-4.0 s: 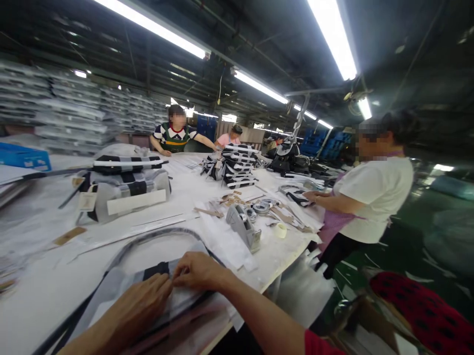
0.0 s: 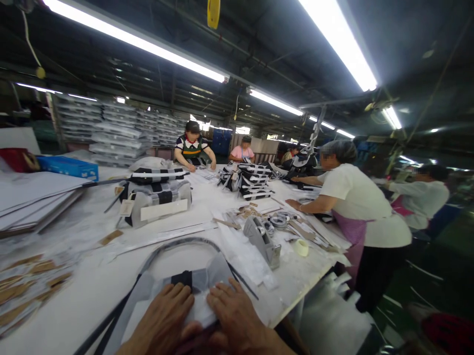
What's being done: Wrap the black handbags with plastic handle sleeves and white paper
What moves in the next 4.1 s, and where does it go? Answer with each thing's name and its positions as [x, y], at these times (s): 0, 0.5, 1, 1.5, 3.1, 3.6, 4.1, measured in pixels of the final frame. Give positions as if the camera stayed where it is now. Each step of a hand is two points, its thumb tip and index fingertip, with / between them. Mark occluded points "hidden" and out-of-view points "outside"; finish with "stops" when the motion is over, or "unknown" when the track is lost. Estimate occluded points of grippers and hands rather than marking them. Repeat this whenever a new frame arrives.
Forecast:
black handbag in protective wrapping: [181, 301] [177, 304] [177, 308] [181, 311] [176, 313] [161, 211] hidden
left hand: [193, 321]/[191, 309] outside/[204, 301] [192, 352]/[199, 301] [173, 351]/[177, 291] [131, 318]/[143, 299] [129, 215]/[127, 213] unknown
right hand: [208, 348]/[205, 302] [211, 345]/[206, 302] [217, 338]/[210, 307] [219, 333]/[211, 308] unknown

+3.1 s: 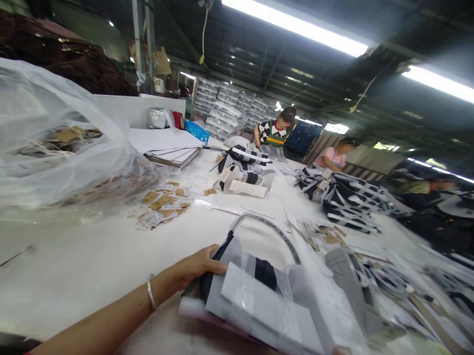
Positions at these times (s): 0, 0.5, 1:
black handbag in protective wrapping: [259, 296] [254, 189] hidden
left hand: [228, 269]/[231, 256] [233, 181]/[229, 178] unknown

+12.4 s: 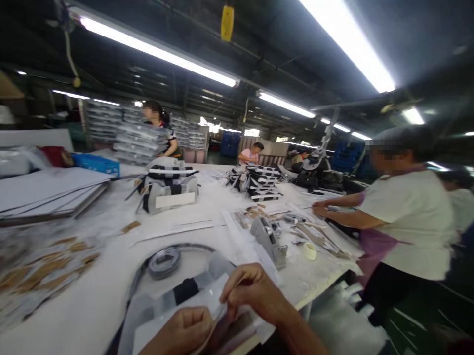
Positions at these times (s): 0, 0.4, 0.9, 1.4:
piece of clear tape: [220, 309] [176, 251] [171, 256] [167, 254]
left hand: [216, 316]/[208, 342] [146, 259]/[149, 257] [164, 256]/[167, 251] [161, 254]/[166, 247]
right hand: [229, 298]/[227, 296] [201, 252]/[205, 249] [174, 262]/[174, 263] [173, 259]/[170, 263]

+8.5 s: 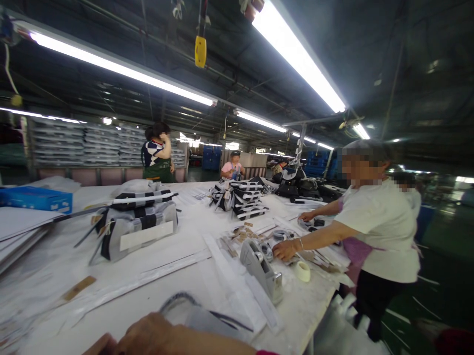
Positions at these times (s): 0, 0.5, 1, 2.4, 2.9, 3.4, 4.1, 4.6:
black handbag in protective wrapping: [200, 328] [196, 331] [182, 346] hidden hidden outside outside outside
coiled strap in plastic sleeve: hidden hidden outside hidden hidden [129, 349] [126, 354] [130, 352]
piece of clear tape: hidden hidden hidden [272, 274] [280, 275] [231, 294] [120, 339] [124, 339]
right hand: outside outside outside [276, 272]/[276, 277] [283, 272]/[283, 279] unknown

